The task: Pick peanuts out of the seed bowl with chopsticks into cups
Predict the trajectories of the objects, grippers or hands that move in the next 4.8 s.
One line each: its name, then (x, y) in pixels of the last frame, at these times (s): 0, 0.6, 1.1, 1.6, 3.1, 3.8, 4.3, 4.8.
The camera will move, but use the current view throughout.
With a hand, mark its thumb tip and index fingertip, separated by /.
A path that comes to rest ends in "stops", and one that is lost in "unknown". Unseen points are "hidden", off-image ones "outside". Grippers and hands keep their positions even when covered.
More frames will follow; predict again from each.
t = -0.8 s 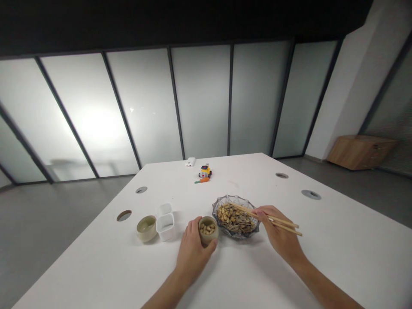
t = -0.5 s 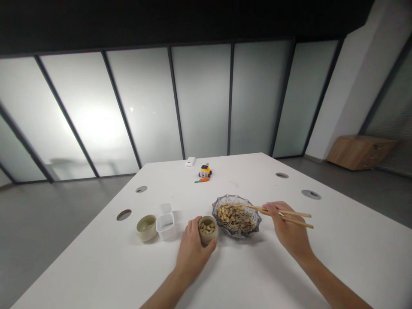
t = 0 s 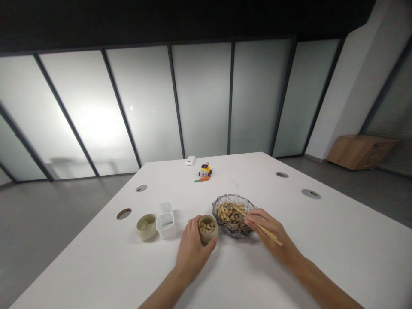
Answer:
pair of wooden chopsticks: (255, 224) (264, 220) (259, 223) (268, 213) (270, 217) (258, 220) (268, 217) (261, 222)
right hand: (248, 222)/(243, 225) (256, 214)/(250, 216) (250, 218)/(245, 222) (264, 203)/(258, 208) (262, 206)/(258, 214) (251, 216)/(246, 219) (262, 210)/(256, 214) (254, 213)/(250, 220)

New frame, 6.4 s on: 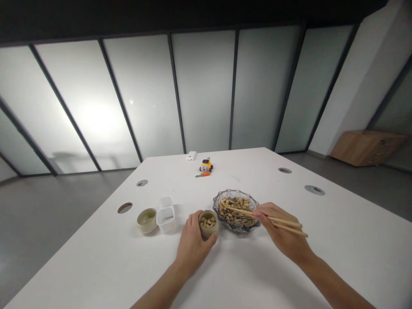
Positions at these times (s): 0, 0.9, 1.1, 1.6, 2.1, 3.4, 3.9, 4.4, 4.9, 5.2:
pair of wooden chopsticks: (265, 219) (260, 222) (260, 222) (259, 224) (274, 208) (270, 225) (265, 228) (254, 256) (252, 258) (254, 250)
right hand: (257, 212)/(252, 218) (251, 218)/(248, 225) (251, 219)/(249, 226) (249, 222)/(247, 228) (274, 199)/(265, 204) (295, 208)/(285, 218) (277, 209)/(267, 223) (245, 259)/(244, 266) (242, 261)/(241, 267) (248, 247)/(245, 255)

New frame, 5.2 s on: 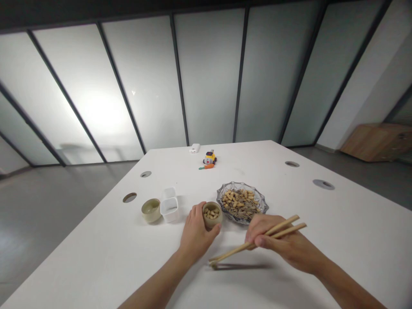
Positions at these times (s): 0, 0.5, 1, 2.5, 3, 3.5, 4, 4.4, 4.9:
pair of wooden chopsticks: (259, 241) (261, 242) (262, 251) (258, 235) (256, 233) (257, 232) (257, 231) stops
peanut in its shell: (214, 265) (218, 275) (219, 279) (220, 262) (224, 262) (224, 260) (226, 259) (222, 263) (222, 263)
right hand: (252, 239)/(249, 246) (258, 238)/(254, 247) (255, 258)/(255, 262) (251, 225)/(248, 230) (250, 217)/(253, 227) (253, 213)/(256, 224) (253, 212)/(256, 224) stops

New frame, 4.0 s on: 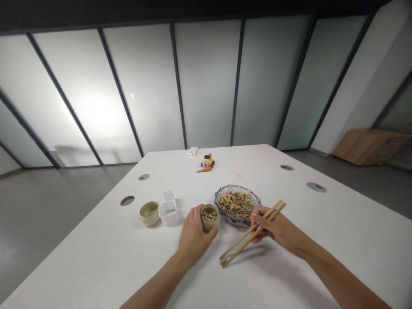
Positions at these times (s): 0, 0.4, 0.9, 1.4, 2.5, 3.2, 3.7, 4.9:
pair of wooden chopsticks: (254, 233) (255, 232) (254, 230) (250, 236) (249, 235) (260, 208) (289, 203) (254, 186)
peanut in its shell: (223, 261) (220, 265) (220, 265) (220, 265) (214, 265) (215, 209) hidden hidden
right hand: (250, 214)/(253, 226) (250, 214)/(254, 225) (252, 213)/(255, 224) (248, 218)/(250, 228) (247, 220)/(250, 229) (264, 198)/(262, 207) (283, 187)/(279, 198) (243, 185)/(248, 194)

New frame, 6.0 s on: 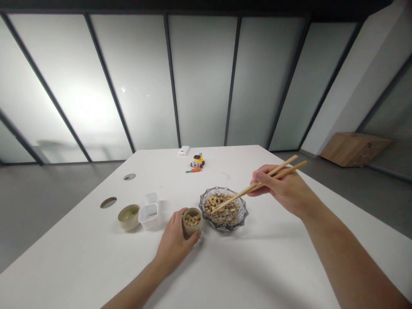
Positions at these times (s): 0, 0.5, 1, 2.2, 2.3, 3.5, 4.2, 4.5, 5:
pair of wooden chopsticks: (257, 185) (254, 181) (248, 187) (243, 188) (240, 188) (239, 189) (242, 187) (251, 181) (251, 180)
right hand: (252, 172)/(255, 182) (241, 175)/(245, 184) (235, 183)/(240, 191) (230, 184)/(234, 192) (228, 187)/(231, 194) (228, 187)/(230, 193) (231, 183)/(234, 190) (241, 172)/(242, 180) (254, 166)/(252, 175)

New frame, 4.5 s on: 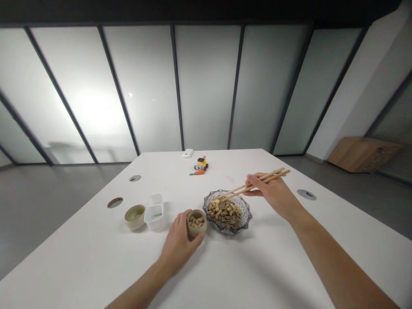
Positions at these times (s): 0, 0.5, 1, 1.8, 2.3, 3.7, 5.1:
pair of wooden chopsticks: (254, 185) (255, 184) (267, 204) (266, 215) (249, 223) stops
right hand: (245, 175)/(246, 184) (258, 170)/(256, 179) (258, 192)/(259, 204) (258, 207)/(252, 212) (240, 219)/(235, 221) (245, 216)/(238, 216) (241, 218)/(234, 220)

